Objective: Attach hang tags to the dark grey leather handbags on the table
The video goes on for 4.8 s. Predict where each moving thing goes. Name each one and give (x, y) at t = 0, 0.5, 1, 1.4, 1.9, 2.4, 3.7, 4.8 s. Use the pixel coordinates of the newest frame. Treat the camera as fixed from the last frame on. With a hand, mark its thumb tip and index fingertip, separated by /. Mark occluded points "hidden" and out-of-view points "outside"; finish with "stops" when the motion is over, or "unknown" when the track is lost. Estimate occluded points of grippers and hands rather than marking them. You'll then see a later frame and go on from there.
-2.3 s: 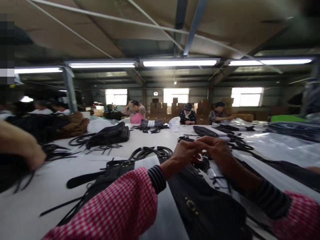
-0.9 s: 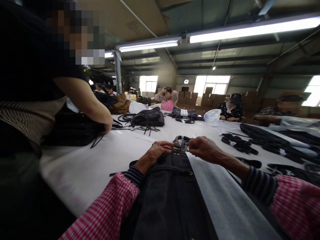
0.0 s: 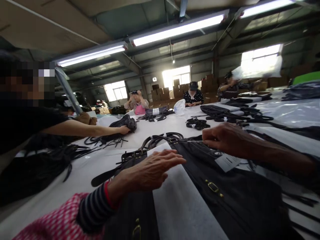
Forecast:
white paper hang tag: (227, 162) (230, 159) (219, 163) (174, 163) (162, 165) (148, 173) (141, 165) (140, 168)
left hand: (164, 174)/(186, 163) (167, 163)/(178, 169) (161, 161)/(163, 156) (136, 160)/(140, 158) (137, 159)/(140, 158) (127, 156)/(129, 157) (130, 158)/(132, 159) (132, 160)/(134, 161)
right hand: (207, 141)/(212, 145) (215, 150)/(222, 155) (187, 141)/(193, 145) (154, 151)/(154, 154) (140, 155)/(144, 157) (143, 166)/(142, 164) (143, 166)/(132, 165) (140, 169)/(143, 166)

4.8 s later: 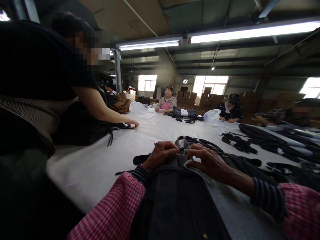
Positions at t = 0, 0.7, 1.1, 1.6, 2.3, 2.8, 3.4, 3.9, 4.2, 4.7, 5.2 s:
white paper hang tag: (193, 163) (196, 168) (187, 161) (183, 159) (183, 160) (183, 161) (182, 153) (186, 156) stops
right hand: (186, 163)/(188, 162) (189, 157)/(189, 160) (184, 154)/(183, 153) (184, 152)/(184, 151) (180, 151)/(181, 152) (178, 150)/(180, 152) (231, 141)/(224, 140) outside outside outside outside

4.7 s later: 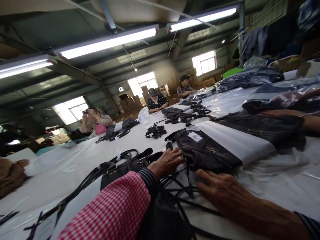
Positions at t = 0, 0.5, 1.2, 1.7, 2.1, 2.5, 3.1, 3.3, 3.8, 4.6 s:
small clear plastic packet tag: hidden hidden (102, 175) (68, 202) (75, 206) (52, 228) (81, 202) (78, 204) (82, 189) (86, 188)
left hand: (177, 163)/(184, 163) (175, 153)/(175, 157) (80, 166)/(102, 164) (24, 230)/(33, 229) (39, 208)/(47, 206) (29, 215)/(42, 202) (38, 224)/(44, 222) (50, 218)/(48, 230) (41, 233)/(54, 219) (47, 229)/(61, 218)
right hand: (211, 190)/(200, 192) (211, 190)/(201, 191) (100, 167)/(100, 157) (69, 195)/(90, 181) (81, 210)/(91, 200) outside/(19, 224) (48, 222)/(55, 222) (53, 218)/(61, 218) (53, 214)/(65, 213) (62, 212)/(69, 213)

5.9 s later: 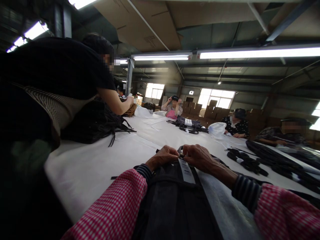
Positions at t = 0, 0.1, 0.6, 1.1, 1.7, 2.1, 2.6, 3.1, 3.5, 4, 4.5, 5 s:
left hand: (181, 160)/(179, 160) (181, 159)/(179, 160) (182, 160)/(183, 159) (182, 158)/(179, 160) (183, 158)/(181, 160) (183, 161)/(182, 161) (182, 159)/(179, 160) (182, 161)/(182, 162) (182, 159)/(183, 160) (183, 159)/(182, 160) (172, 149)/(172, 150) (174, 145)/(172, 147)
right hand: (185, 157)/(185, 156) (184, 158)/(184, 156) (183, 156)/(182, 154) (184, 157)/(182, 156) (188, 158)/(183, 155) (186, 156)/(183, 155) (186, 157)/(182, 155) (186, 156)/(184, 157) (185, 154)/(186, 158) (185, 156)/(184, 156) (186, 158)/(180, 155) (176, 153)/(177, 154)

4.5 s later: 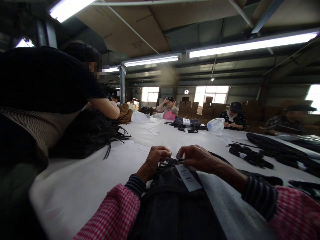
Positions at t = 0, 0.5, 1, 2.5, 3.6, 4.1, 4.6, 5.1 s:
small clear plastic packet tag: hidden (189, 164) (191, 166) (192, 171) (179, 154) (174, 153) (175, 156) (171, 157)
left hand: (170, 155)/(171, 155) (172, 150)/(170, 153) (172, 150)/(172, 154) (174, 151)/(174, 145) (175, 155)/(173, 143) (171, 149)/(164, 142) (171, 148)/(162, 138) (174, 151)/(171, 141)
right hand: (185, 163)/(180, 160) (174, 158)/(176, 159) (176, 156)/(179, 158) (191, 168)/(182, 159) (181, 156)/(180, 156) (177, 158)/(179, 157) (177, 161)/(179, 157) (176, 159)/(177, 158)

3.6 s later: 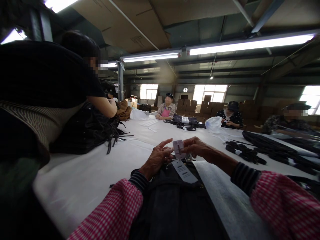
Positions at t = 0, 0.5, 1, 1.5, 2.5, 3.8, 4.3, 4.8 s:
small clear plastic packet tag: (178, 149) (174, 149) (175, 152) (171, 152) (170, 150) (192, 173) stops
left hand: (175, 151)/(173, 140) (171, 145)/(164, 138) (171, 144)/(162, 134) (173, 147)/(171, 137) (169, 144)/(165, 142) unknown
right hand: (180, 152)/(180, 152) (176, 153)/(178, 153) (176, 156)/(178, 153) (176, 154)/(177, 153) (183, 154)/(183, 154) outside/(318, 220) outside unknown

